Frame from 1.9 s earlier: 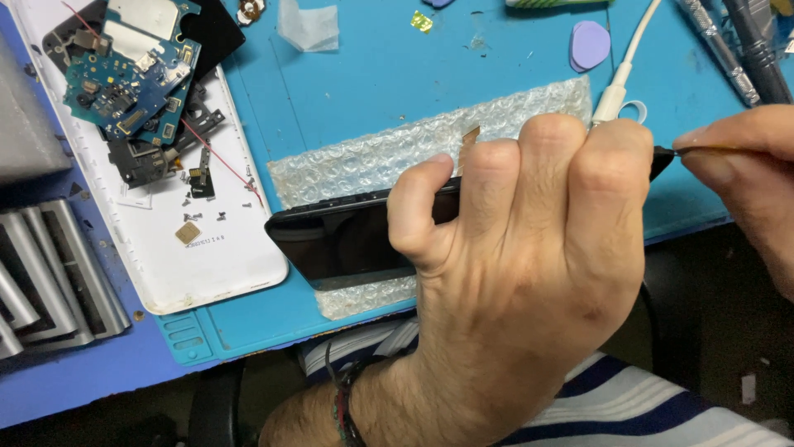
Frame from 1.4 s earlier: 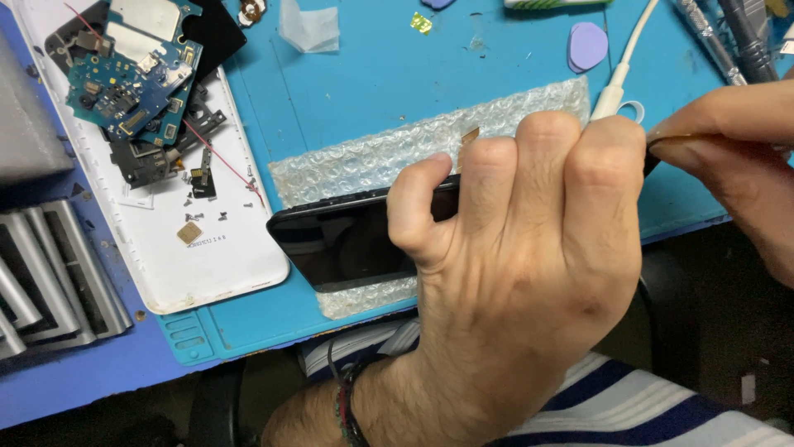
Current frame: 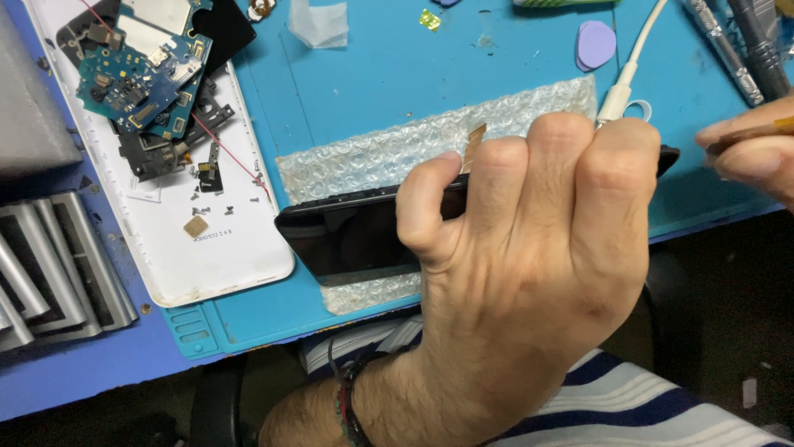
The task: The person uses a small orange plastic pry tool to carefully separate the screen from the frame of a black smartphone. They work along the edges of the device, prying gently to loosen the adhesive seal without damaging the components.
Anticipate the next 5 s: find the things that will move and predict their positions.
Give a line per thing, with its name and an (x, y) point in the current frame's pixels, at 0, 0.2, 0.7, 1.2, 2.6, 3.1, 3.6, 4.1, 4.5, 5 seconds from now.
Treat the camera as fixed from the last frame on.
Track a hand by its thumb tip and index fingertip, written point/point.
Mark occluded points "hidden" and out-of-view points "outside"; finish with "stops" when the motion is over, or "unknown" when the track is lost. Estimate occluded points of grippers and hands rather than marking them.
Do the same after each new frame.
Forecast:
black smartphone: (381, 232) (381, 233) (381, 233) (380, 238) (409, 219) (409, 226) (404, 222) (373, 221) (377, 222) (387, 224)
small orange pry tool: (751, 132) (721, 151) (708, 150) (699, 142) (710, 134) (734, 132) (766, 150) (710, 146) (715, 142) (706, 145)
left hand: (569, 142)/(617, 153) (576, 140)/(622, 149) (582, 139)/(620, 144) (566, 142)/(615, 145) (625, 230)/(623, 135) (627, 239)/(622, 139) (633, 234)/(628, 139) (625, 216)/(614, 132) (575, 141)/(617, 128) (546, 138)/(610, 129)
right hand: (734, 148)/(697, 147) (719, 155)/(683, 148) (707, 163)/(685, 140) (694, 152)/(673, 137) (706, 138)/(697, 123) (717, 152)/(719, 118) (764, 184)/(728, 134) (692, 141)/(705, 130) (701, 127)/(699, 117) (698, 140)/(685, 124)

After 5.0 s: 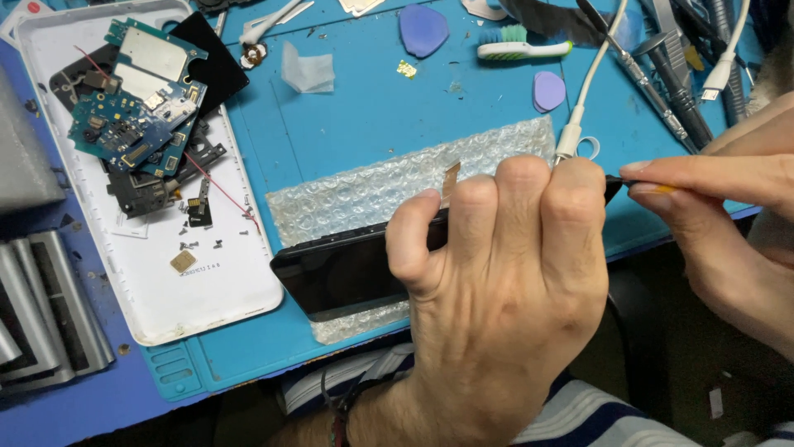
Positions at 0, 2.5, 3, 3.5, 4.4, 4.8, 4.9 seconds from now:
black smartphone: (373, 268) (371, 274) (376, 280) (367, 281) (376, 283) (385, 281) (391, 265)
small orange pry tool: (651, 186) hidden (638, 175) (637, 191) (622, 182) (628, 174) (637, 160)
left hand: (516, 186)/(571, 180) (522, 186)/(568, 182) (521, 194)/(578, 191) (538, 209)/(578, 191) (519, 209)/(578, 197) (571, 217)/(590, 189) (600, 222)/(600, 178)

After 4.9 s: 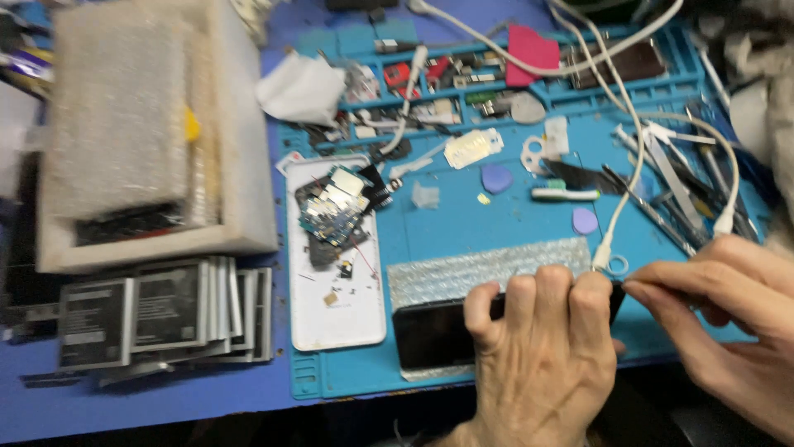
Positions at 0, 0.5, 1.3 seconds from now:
small orange pry tool: (627, 282) (611, 285) (606, 285)
left hand: (608, 324)/(593, 287) (610, 347)/(580, 281) (611, 357)/(574, 270)

